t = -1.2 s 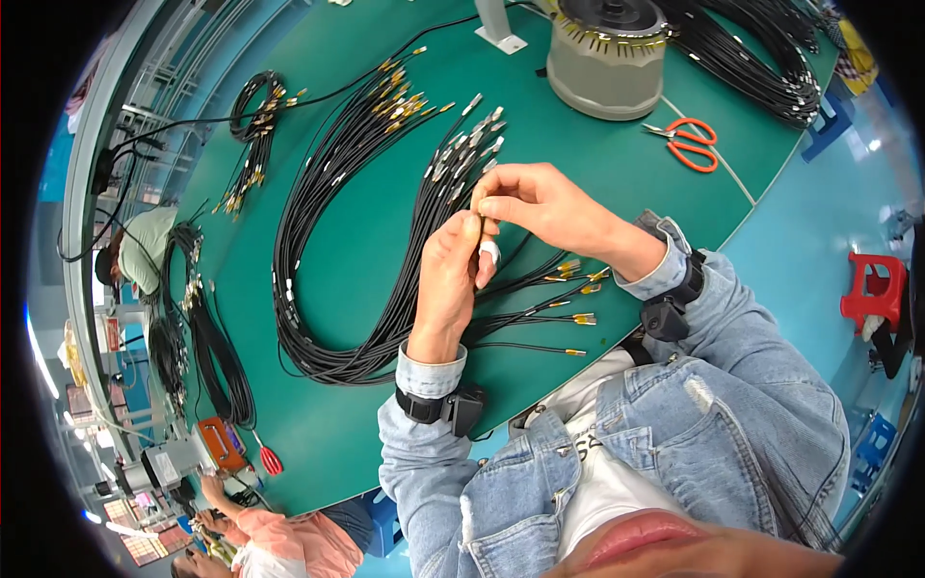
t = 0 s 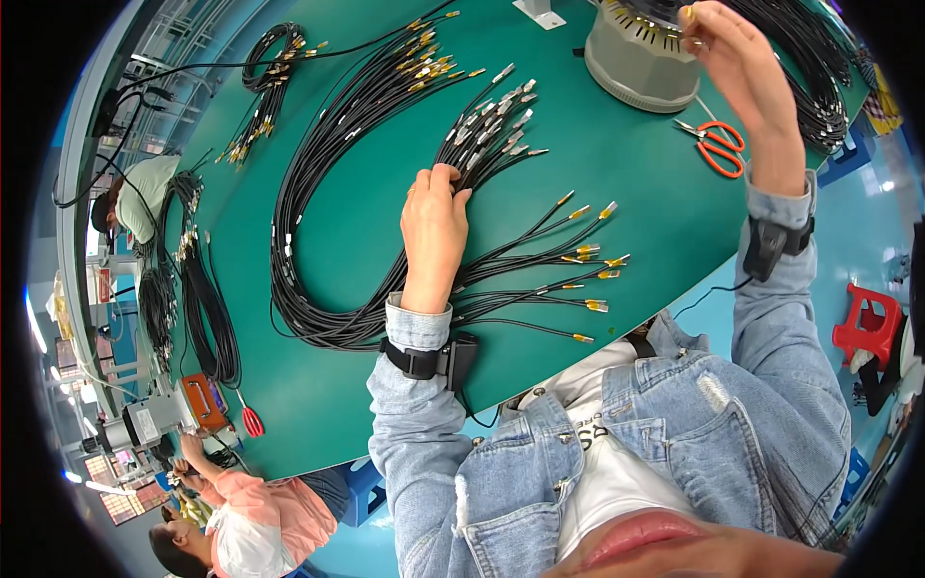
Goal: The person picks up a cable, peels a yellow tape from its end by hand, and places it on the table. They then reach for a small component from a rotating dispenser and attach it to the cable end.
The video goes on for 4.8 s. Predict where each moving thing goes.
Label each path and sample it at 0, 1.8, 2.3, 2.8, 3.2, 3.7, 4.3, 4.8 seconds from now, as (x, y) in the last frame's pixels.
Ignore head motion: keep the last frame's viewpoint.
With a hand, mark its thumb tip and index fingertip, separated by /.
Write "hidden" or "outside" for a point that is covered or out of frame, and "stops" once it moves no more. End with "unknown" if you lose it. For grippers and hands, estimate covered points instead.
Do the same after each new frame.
small yellow tape piece: (687, 14) hidden (540, 149) (543, 149) (538, 151) stops
left hand: (464, 194)/(452, 182) (535, 171)/(534, 158) unknown

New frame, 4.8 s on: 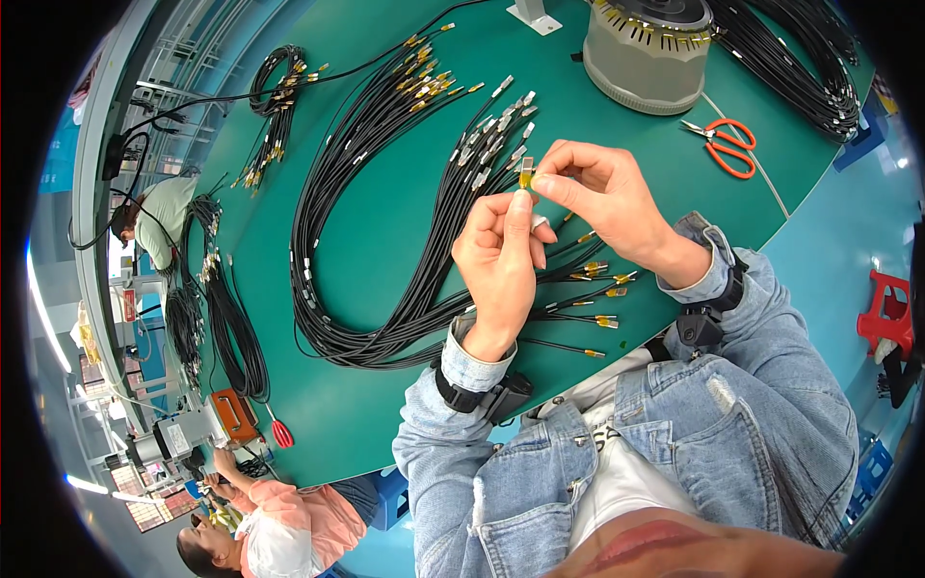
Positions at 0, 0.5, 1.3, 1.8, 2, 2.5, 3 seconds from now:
black cable with silver connector: (523, 191) (525, 192) (530, 199) (519, 197) (528, 201) (560, 177) (610, 213)
small yellow tape piece: (526, 179) (529, 179) (533, 180) (519, 178) (529, 180) (563, 158) (619, 207)
left hand: (522, 198)/(531, 204) (517, 197)/(535, 206) (514, 192)/(543, 214) (502, 191)/(530, 219) (509, 191)/(533, 222) (555, 198)/(556, 189) (572, 229)/(574, 208)
right hand: (543, 186)/(541, 190) (546, 185)/(544, 189) (545, 182)/(541, 189) (542, 171)/(530, 177) (542, 178)/(526, 186) (595, 102)/(572, 105) (728, 20)/(722, 25)

